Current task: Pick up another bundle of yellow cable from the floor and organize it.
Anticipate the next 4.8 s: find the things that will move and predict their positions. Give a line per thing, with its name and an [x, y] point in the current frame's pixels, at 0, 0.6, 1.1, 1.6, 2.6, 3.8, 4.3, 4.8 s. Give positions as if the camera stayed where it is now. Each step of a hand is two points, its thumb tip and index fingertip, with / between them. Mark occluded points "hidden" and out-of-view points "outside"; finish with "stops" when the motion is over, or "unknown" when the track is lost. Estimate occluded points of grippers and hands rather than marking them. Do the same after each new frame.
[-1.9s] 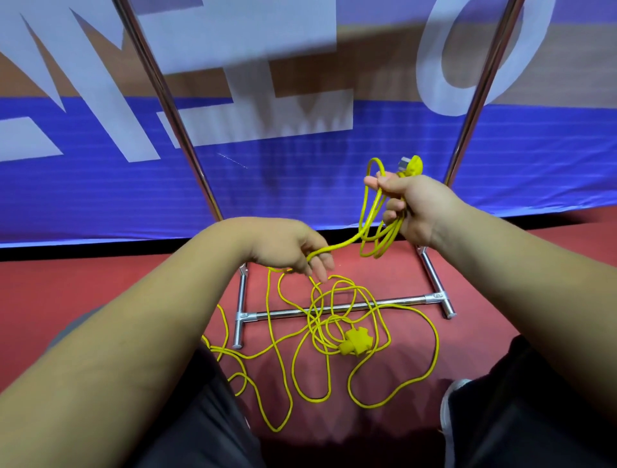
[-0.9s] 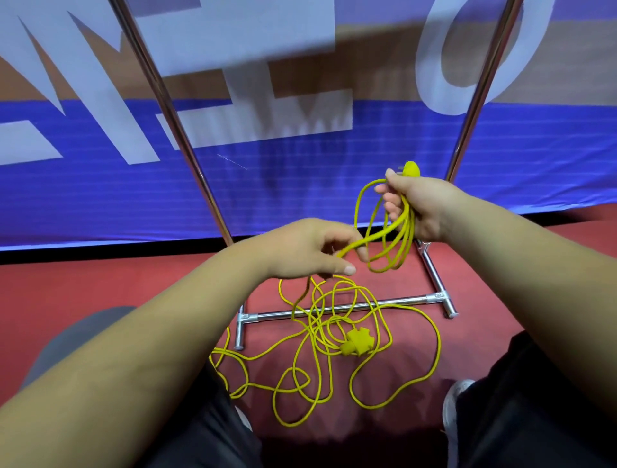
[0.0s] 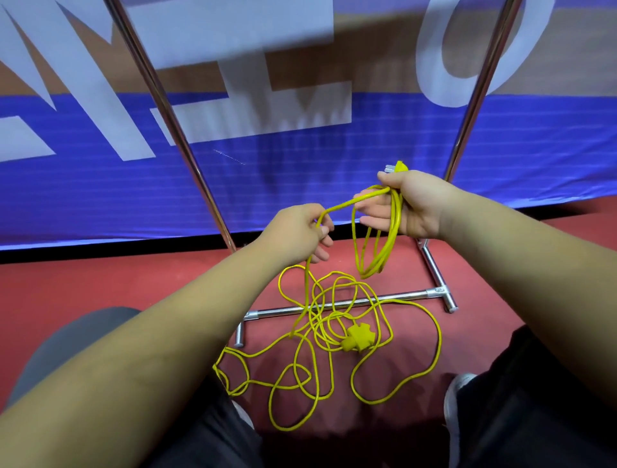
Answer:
yellow extension cable with plug and socket: [382, 249] [384, 230] [384, 238] [393, 237] [361, 268] [364, 269] [371, 266] [370, 256]
left hand: [320, 229]/[328, 233] [347, 270]/[346, 271] [275, 309]/[287, 323] [315, 213]/[308, 223] [275, 192]/[296, 196] [325, 208]/[318, 210] [327, 213]/[326, 200] [332, 231]/[333, 218]
right hand: [377, 177]/[363, 195] [383, 169]/[372, 175] [399, 145]/[378, 152] [387, 166]/[373, 178] [341, 225]/[357, 223] [338, 193]/[337, 219] [344, 192]/[343, 214] [355, 179]/[355, 201]

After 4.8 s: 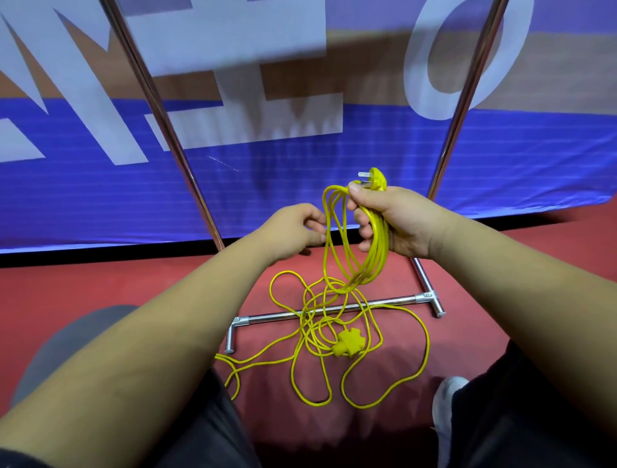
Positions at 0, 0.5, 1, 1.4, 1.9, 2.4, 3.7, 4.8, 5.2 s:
yellow extension cable with plug and socket: [361, 261] [353, 262] [360, 263] [359, 259] [363, 249] [377, 226] [361, 251] [366, 227] [378, 227]
left hand: [324, 236]/[325, 224] [306, 213]/[303, 209] [318, 234]/[314, 230] [328, 230]/[326, 243] [310, 320]/[336, 312] [289, 345]/[293, 350] [311, 221]/[317, 222] [309, 319]/[313, 321] [296, 287]/[286, 297]
right hand: [346, 186]/[346, 207] [347, 186]/[349, 207] [354, 183]/[348, 203] [353, 183]/[351, 198] [371, 158]/[364, 175] [412, 124]/[400, 139] [352, 182]/[352, 195] [393, 137]/[385, 145] [405, 135]/[395, 144]

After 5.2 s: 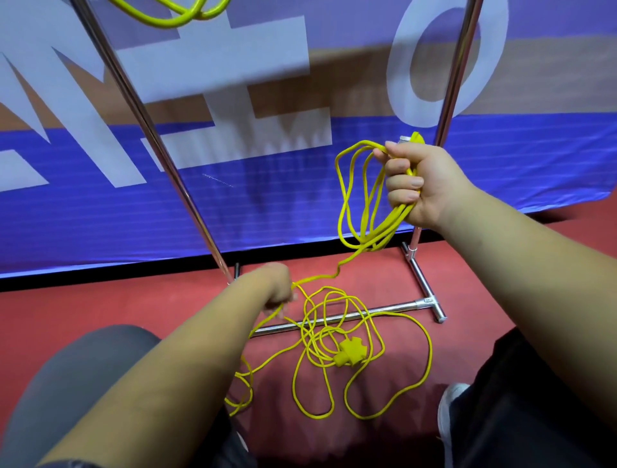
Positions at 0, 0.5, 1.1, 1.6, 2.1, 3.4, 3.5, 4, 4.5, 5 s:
yellow extension cable with plug and socket: [367, 236] [353, 240] [360, 260] [349, 259] [341, 256] [342, 237] [341, 242] [328, 256] [329, 260] [324, 263]
left hand: [292, 298]/[282, 309] [284, 167]/[288, 169] [247, 224]/[258, 223] [270, 215]/[264, 197] [290, 184]/[302, 190] [324, 233]/[324, 230] [320, 218]/[318, 217] [306, 188]/[308, 198] [305, 189]/[304, 205] [308, 202]/[301, 200]
right hand: [385, 147]/[375, 156] [340, 172]/[346, 178] [342, 192]/[345, 197] [328, 206]/[340, 212] [335, 199]/[333, 202] [336, 186]/[338, 186] [336, 190]/[337, 189] [315, 196]/[310, 211] [306, 208]/[303, 216] [314, 210]/[307, 223]

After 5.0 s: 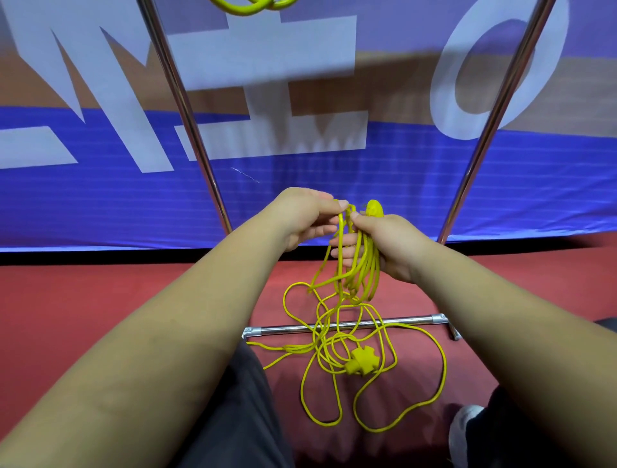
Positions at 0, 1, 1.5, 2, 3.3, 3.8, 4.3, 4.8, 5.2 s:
yellow extension cable with plug and socket: [355, 270] [352, 266] [355, 270] [353, 265] [357, 275] [368, 259] [382, 238] [398, 230] [392, 246]
left hand: [346, 206]/[337, 203] [325, 222]/[322, 236] [339, 213]/[334, 211] [327, 204]/[329, 192] [334, 205]/[340, 210] [333, 198]/[332, 231] [341, 325]/[358, 318] [302, 301]/[300, 310] [332, 222]/[331, 227]
right hand: [350, 215]/[339, 227] [368, 188]/[364, 197] [366, 191]/[363, 202] [364, 188]/[371, 203] [368, 185]/[377, 205] [380, 171]/[385, 196] [425, 149]/[426, 169] [450, 140]/[449, 161] [384, 183]/[395, 198]

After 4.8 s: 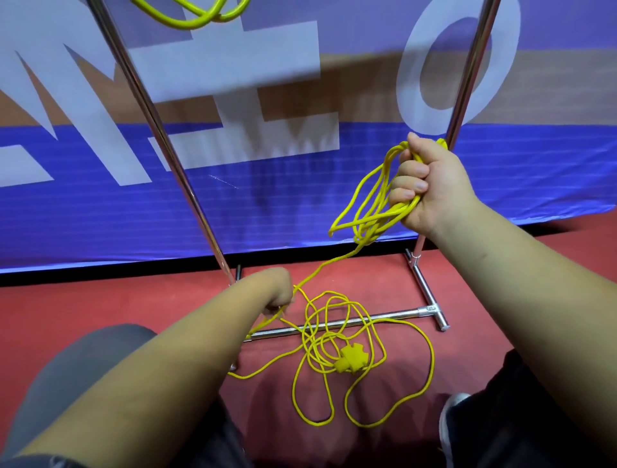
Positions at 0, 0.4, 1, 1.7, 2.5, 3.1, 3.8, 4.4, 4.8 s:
yellow extension cable with plug and socket: [369, 227] [363, 243] [342, 265] [339, 265] [341, 275] [354, 265] [380, 253] [364, 261] [377, 248]
left hand: [284, 303]/[284, 312] [306, 223]/[306, 228] [316, 191]/[312, 204] [313, 194]/[312, 195] [321, 204]/[317, 211] [337, 287]/[336, 270] [296, 322]/[294, 311] [297, 315]/[288, 316] [255, 310]/[264, 321]
right hand: [408, 137]/[408, 157] [349, 182]/[361, 196] [327, 209]/[336, 226] [318, 231]/[329, 241] [315, 226]/[321, 233] [343, 198]/[342, 208] [391, 180]/[383, 198] [367, 183]/[366, 194] [395, 163]/[392, 177]

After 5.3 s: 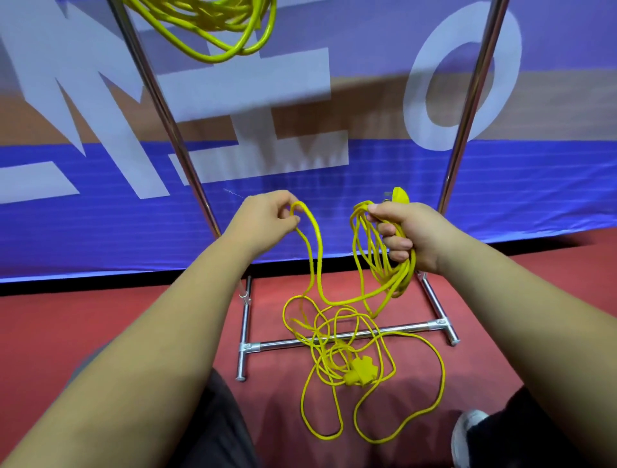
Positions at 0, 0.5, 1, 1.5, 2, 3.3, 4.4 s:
yellow extension cable with plug and socket: [379, 275] [382, 262] [372, 265] [368, 249] [350, 250] [356, 256] [357, 258]
left hand: [295, 220]/[298, 216] [306, 197]/[321, 194] [309, 233]/[301, 238] [336, 161]/[337, 185] [308, 138]/[317, 165] [351, 241]/[348, 241] [336, 190]/[352, 173]
right hand: [368, 208]/[371, 220] [367, 204]/[385, 213] [365, 216]/[377, 216] [359, 203]/[355, 207] [341, 204]/[333, 205] [356, 200]/[354, 203] [341, 192]/[340, 209]

